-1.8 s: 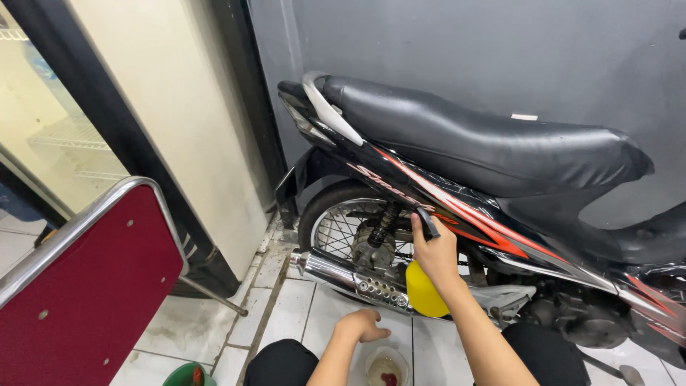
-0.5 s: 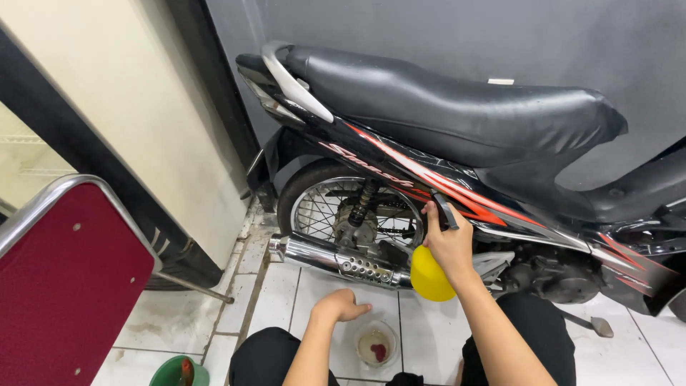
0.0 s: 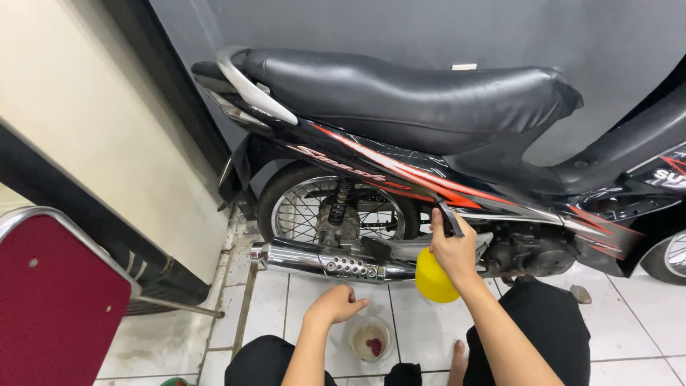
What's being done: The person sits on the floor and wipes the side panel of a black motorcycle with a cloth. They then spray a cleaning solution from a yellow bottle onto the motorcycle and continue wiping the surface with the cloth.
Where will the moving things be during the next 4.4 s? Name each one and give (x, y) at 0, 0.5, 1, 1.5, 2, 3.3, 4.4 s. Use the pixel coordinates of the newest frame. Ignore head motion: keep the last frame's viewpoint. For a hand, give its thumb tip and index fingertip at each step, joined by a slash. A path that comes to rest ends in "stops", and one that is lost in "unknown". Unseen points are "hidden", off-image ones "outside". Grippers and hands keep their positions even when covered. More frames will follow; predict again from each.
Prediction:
yellow spray bottle: (436, 267) (440, 276) (449, 285) (468, 293) (445, 292) (336, 250) (409, 318)
left hand: (367, 301)/(351, 310) (365, 300)/(353, 294) (365, 299)/(353, 293) (380, 298)/(369, 292) (379, 300)/(366, 296) (341, 308)/(329, 306) (364, 293)/(350, 296)
right hand: (434, 211)/(432, 229) (444, 221)/(436, 231) (461, 231)/(451, 241) (486, 240)/(476, 256) (461, 235)/(447, 250) (328, 194)/(322, 204) (401, 292)/(399, 291)

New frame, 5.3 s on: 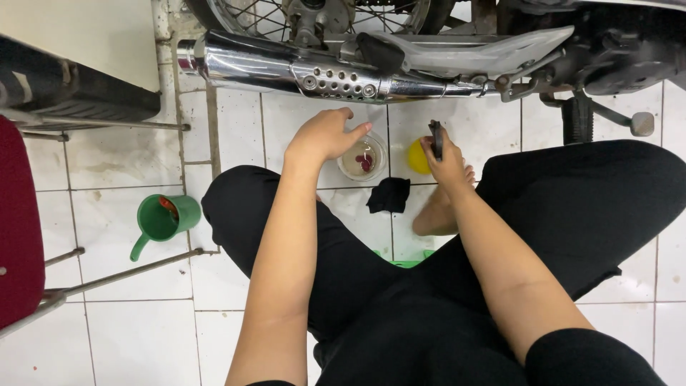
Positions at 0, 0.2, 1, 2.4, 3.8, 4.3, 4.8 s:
small magenta cloth: (364, 161) (364, 161) hidden (351, 162) (357, 156) (347, 93) outside
left hand: (369, 123)/(348, 120) (371, 123)/(350, 118) (336, 130)/(328, 121) (332, 127)/(321, 116) (326, 127)/(322, 111) (329, 128)/(328, 115) (345, 134)/(342, 116)
right hand: (419, 138)/(430, 130) (422, 164)/(444, 143) (362, 162)/(359, 158) (344, 159)/(351, 159) (353, 168)/(354, 154) (341, 110)/(338, 83) outside

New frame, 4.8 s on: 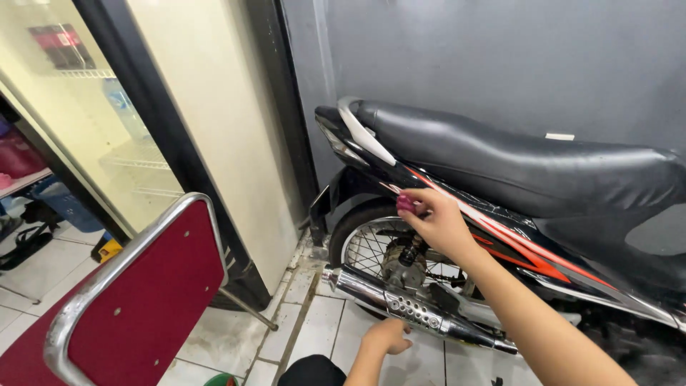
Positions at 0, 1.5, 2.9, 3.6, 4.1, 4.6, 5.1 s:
small magenta cloth: (406, 204) hidden (424, 190) (494, 211) (431, 180) (522, 228) (510, 227)
right hand: (400, 215)/(400, 195) (339, 150)/(339, 153) (427, 197)/(420, 188) (498, 227)/(494, 209) (435, 187)/(434, 183) (526, 240)/(521, 226) (509, 235)/(507, 226)

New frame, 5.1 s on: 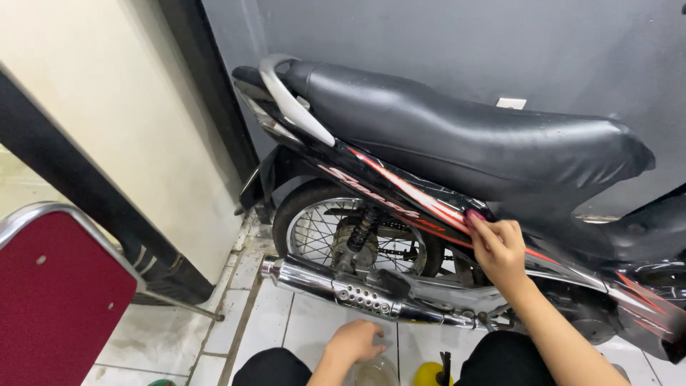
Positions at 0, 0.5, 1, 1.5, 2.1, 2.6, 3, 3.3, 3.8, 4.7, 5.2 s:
small magenta cloth: (473, 216) (385, 185) (346, 173) (323, 153) (305, 165) (289, 152) (318, 166) (327, 181) (351, 162) (382, 174) (412, 179)
left hand: (384, 349)/(381, 336) (393, 357)/(389, 341) (386, 353)/(383, 339) (393, 361)/(380, 351) (395, 357)/(384, 347) (392, 354)/(381, 342) (394, 360)/(383, 349) (398, 365)/(386, 349) (396, 365)/(382, 348) (390, 362)/(380, 344) (392, 359)/(383, 341)
right hand: (471, 224)/(470, 216) (387, 192)/(380, 185) (349, 175)/(346, 172) (325, 159)/(320, 161) (308, 165)/(306, 167) (297, 153)/(295, 152) (321, 170)/(319, 170) (337, 184)/(329, 184) (353, 172)/(344, 170) (389, 183)/(382, 177) (417, 190)/(407, 181)

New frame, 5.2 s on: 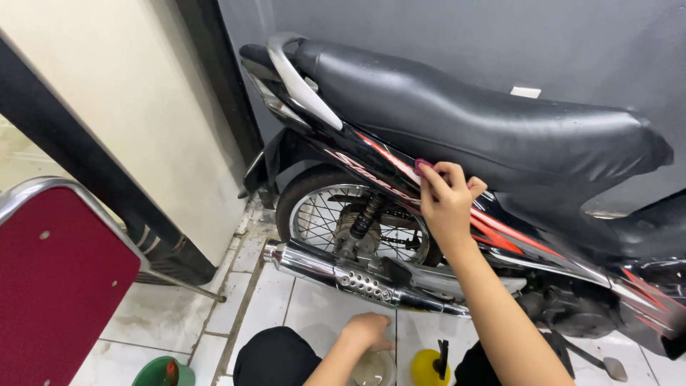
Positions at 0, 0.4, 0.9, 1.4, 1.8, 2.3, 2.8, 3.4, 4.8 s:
small magenta cloth: (422, 166) (419, 193) (459, 187) (486, 194) (486, 215) (483, 214) (508, 228) (555, 246) (492, 249)
left hand: (392, 345)/(385, 327) (392, 346)/(383, 323) (393, 349)/(384, 327) (400, 362)/(392, 341) (390, 360)/(380, 338) (388, 353)/(382, 330) (386, 352)/(379, 329) (387, 351)/(380, 329) (387, 338)/(375, 327)
right hand: (427, 178)/(417, 168) (428, 196)/(418, 188) (464, 200)/(457, 192) (485, 206)/(480, 196) (489, 221)/(486, 211) (488, 221)/(488, 209) (513, 234)/(512, 224) (546, 246)/(553, 242) (492, 251)/(498, 246)

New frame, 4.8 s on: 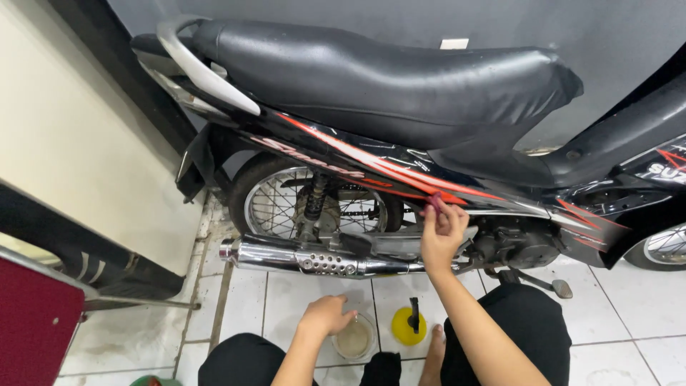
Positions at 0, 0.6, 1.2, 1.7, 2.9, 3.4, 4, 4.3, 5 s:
small magenta cloth: (436, 206) (420, 201) (420, 188) (427, 190) (403, 181) (386, 175) (345, 178) (336, 181) (300, 173)
left hand: (356, 311)/(345, 303) (361, 318)/(350, 305) (365, 320)/(353, 308) (372, 325)/(364, 307) (366, 322)/(357, 306) (366, 325)/(358, 306) (377, 330)/(365, 311) (379, 325)/(365, 311) (378, 328)/(366, 319)
right hand: (436, 208)/(441, 202) (422, 203)/(425, 204) (420, 190)/(421, 193) (439, 187)/(437, 191) (404, 189)/(405, 183) (391, 182)/(391, 176) (339, 180)/(339, 181) (334, 184)/(333, 186) (299, 174)/(295, 178)

